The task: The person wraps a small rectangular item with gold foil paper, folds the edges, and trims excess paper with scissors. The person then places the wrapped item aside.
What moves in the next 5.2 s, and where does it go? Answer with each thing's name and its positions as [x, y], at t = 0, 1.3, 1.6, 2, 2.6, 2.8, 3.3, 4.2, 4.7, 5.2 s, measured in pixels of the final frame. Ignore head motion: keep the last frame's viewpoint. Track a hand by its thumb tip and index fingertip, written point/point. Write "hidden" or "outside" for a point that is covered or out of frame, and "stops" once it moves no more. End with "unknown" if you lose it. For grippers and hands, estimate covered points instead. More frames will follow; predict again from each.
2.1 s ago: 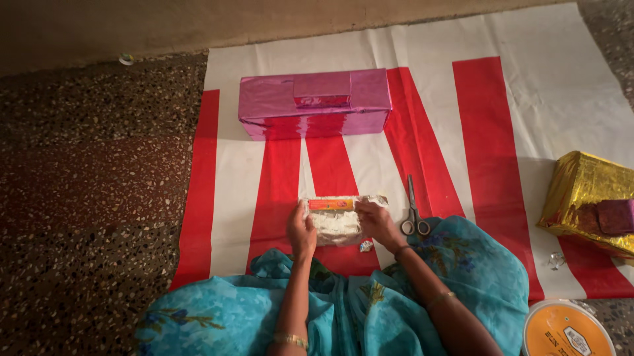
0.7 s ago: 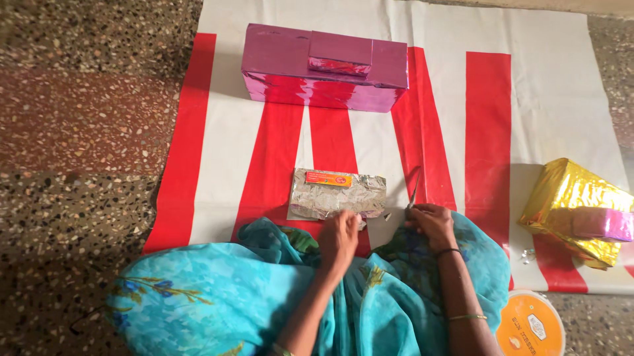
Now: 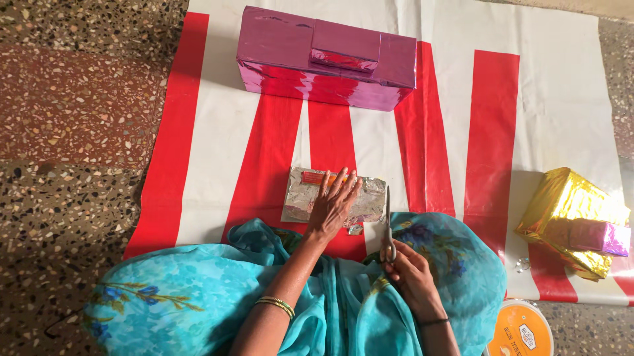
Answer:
gold and silver foil sheet: [332, 198] [345, 198] [347, 197] [348, 195] [350, 193] [349, 192] [351, 190] stops
scissors: [388, 232] [375, 257] [388, 248] [380, 252] [376, 230] [376, 229] stops
left hand: [344, 199]/[360, 178] [364, 216]/[363, 227] [369, 218]/[367, 230] [372, 213]/[373, 221] [373, 212]/[373, 219] [373, 212]/[373, 220] [374, 211]/[374, 218] [376, 210]/[375, 218] [378, 209]/[377, 217] [381, 210]/[380, 218]
right hand: [395, 250]/[383, 242] [372, 264]/[363, 281] [384, 261]/[380, 278] [380, 258]/[381, 277] [375, 238]/[373, 258] [376, 238]/[373, 258] [377, 239]/[376, 257] [374, 240]/[378, 256] [373, 242]/[378, 257] [375, 234]/[374, 252]

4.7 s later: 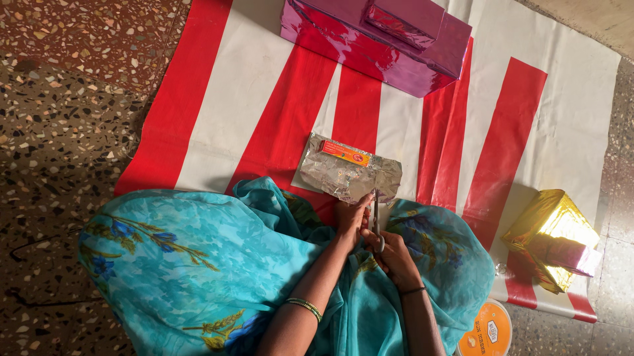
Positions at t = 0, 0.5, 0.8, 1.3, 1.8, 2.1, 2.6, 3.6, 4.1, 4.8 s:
scissors: [376, 219] [376, 215] [374, 211] [371, 211] [370, 212] [367, 211] [366, 203] [364, 200] [365, 195] [365, 191]
right hand: [367, 231]/[367, 247] [372, 223]/[364, 240] [370, 218]/[364, 235] [367, 220]/[365, 238] [367, 220]/[365, 236] [369, 217]/[364, 236] [368, 213]/[365, 233] [367, 209]/[366, 228] [365, 204]/[365, 224] [369, 200]/[367, 217]

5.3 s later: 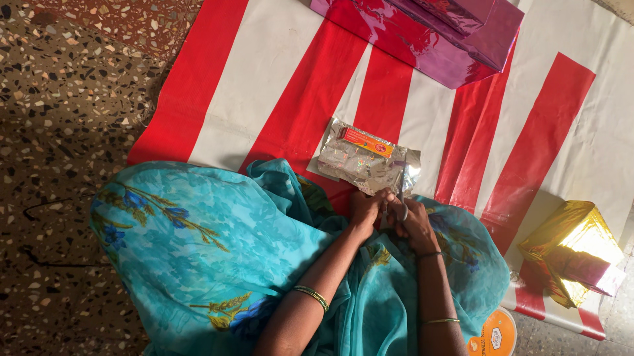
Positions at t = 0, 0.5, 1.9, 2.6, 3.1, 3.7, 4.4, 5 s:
gold and silver foil sheet: [367, 159] [367, 159] [366, 160] [486, 275] [486, 275] [455, 248] [424, 230] [432, 218]
small orange box: [368, 142] [368, 142] [368, 142] [368, 142] [368, 142] [368, 142] [358, 155] [348, 182]
scissors: [401, 188] [402, 187] [442, 192] [454, 226] stops
left hand: [389, 191]/[387, 196] [387, 188]/[385, 194] [388, 189]/[385, 192] [376, 267]/[363, 254] [333, 220]/[330, 193] [338, 197]/[343, 188] [314, 189]/[332, 162] [316, 185]/[328, 153]
right hand: [391, 195]/[389, 214] [390, 193]/[391, 212] [435, 196]/[431, 193] [436, 236]/[457, 214] [407, 219]/[412, 207] [390, 209]/[382, 215] [387, 186]/[397, 164] [376, 208]/[380, 190]

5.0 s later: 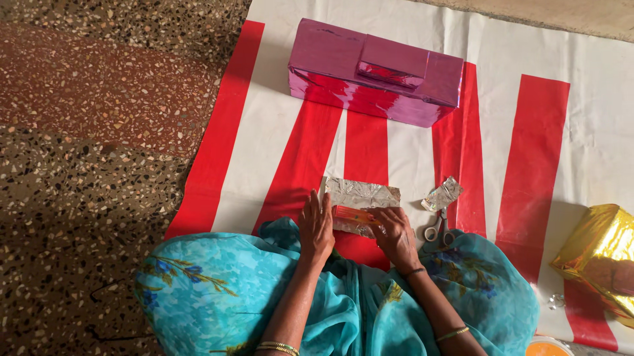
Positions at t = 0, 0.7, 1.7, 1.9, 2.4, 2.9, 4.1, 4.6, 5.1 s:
gold and silver foil sheet: [360, 203] [365, 209] [367, 209] [369, 209] [368, 209] [361, 210] [351, 211] stops
left hand: [325, 221]/[325, 193] [339, 219]/[345, 207] [333, 214]/[330, 211] [334, 215]/[329, 213] [339, 218]/[337, 208] [337, 214]/[336, 210] stops
right hand: [371, 226]/[370, 211] [373, 248]/[376, 217] [378, 223]/[379, 217] [379, 222]/[381, 215] [378, 222]/[380, 216] [415, 217]/[414, 212] [377, 228]/[375, 221] [374, 231]/[373, 223] [373, 234]/[373, 225]

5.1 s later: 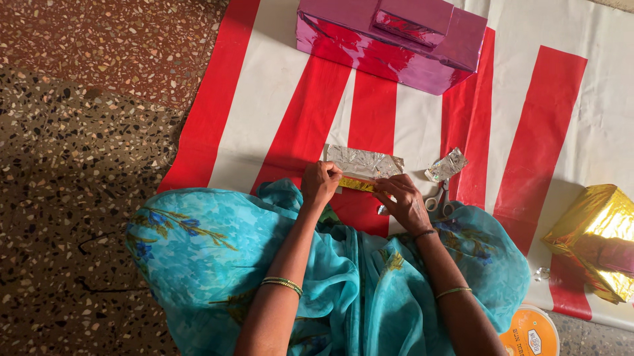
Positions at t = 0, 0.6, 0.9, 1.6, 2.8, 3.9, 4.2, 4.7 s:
left hand: [340, 173]/[338, 173] [362, 194]/[362, 195] [353, 200]/[355, 179] [345, 184]/[347, 170] [345, 171]/[344, 169] [343, 181]/[346, 169] [340, 176]/[337, 175] [337, 173]/[338, 171]
right hand: [376, 196]/[378, 187] [374, 194]/[374, 182] [374, 194]/[375, 183] [375, 190]/[375, 180] [381, 179]/[378, 173] [378, 187]/[378, 172] [380, 189]/[379, 173] [382, 188]/[383, 174]

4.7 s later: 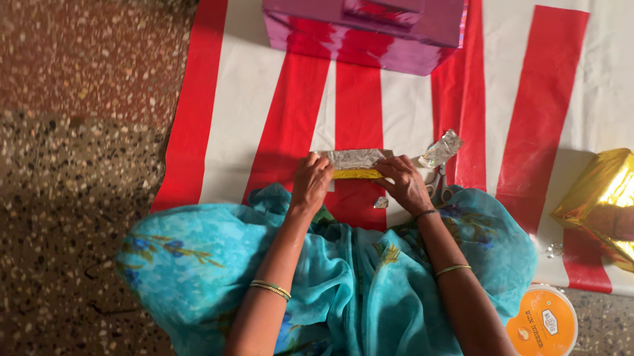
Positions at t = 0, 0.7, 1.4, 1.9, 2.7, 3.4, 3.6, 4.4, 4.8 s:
left hand: [329, 172]/[330, 169] [360, 201]/[357, 167] [359, 201]/[354, 168] [348, 196]/[352, 167] [345, 196]/[350, 166] [337, 178]/[339, 161] [336, 178]/[339, 162] [334, 174]/[334, 163] [335, 172]/[333, 161]
right hand: [377, 181]/[376, 167] [384, 184]/[383, 173] [381, 184]/[382, 172] [352, 204]/[367, 167] [379, 185]/[379, 165] [374, 181]/[372, 166] [374, 180]/[373, 165] stops

